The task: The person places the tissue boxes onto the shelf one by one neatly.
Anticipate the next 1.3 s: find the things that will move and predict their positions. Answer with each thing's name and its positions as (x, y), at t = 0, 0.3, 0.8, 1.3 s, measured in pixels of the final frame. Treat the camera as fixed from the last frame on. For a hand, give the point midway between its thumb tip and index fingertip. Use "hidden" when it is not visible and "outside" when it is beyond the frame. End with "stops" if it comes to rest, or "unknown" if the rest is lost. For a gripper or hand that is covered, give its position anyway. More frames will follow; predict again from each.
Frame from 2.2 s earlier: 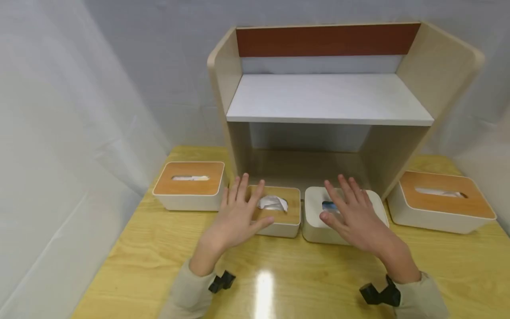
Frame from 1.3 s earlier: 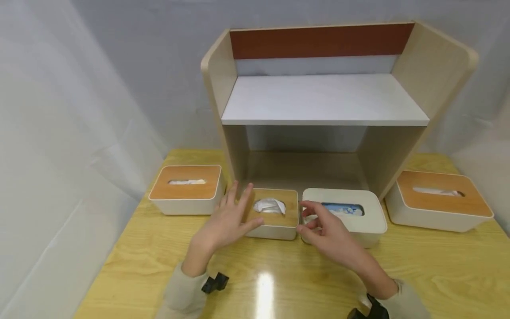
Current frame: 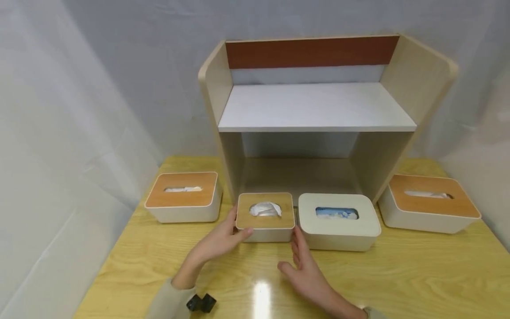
right hand: (280, 239) (277, 236) (275, 229) (274, 231)

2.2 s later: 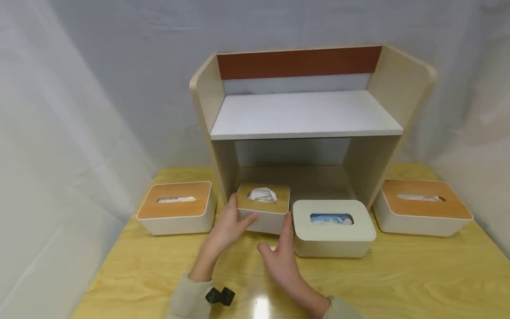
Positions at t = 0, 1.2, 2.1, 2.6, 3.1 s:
small tissue box with bamboo lid: (263, 206) (264, 194) (263, 188) stops
left hand: (239, 201) (237, 200) (241, 201) (242, 199) (250, 201)
right hand: (270, 225) (268, 217) (268, 207) (265, 203) (278, 203)

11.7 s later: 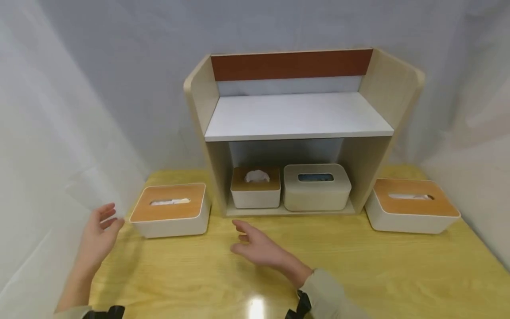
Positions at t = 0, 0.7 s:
left hand: (117, 209) (139, 208)
right hand: (226, 230) (206, 223)

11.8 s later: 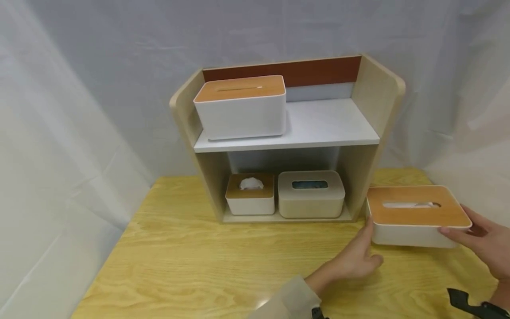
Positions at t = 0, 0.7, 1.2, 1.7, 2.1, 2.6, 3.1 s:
white tissue box with orange wooden lid: (414, 214) (432, 224) (425, 215) (402, 196) (378, 180) (351, 162) hidden
left hand: (366, 232) (368, 237) (361, 234) (341, 221) (319, 207) (296, 195) unknown

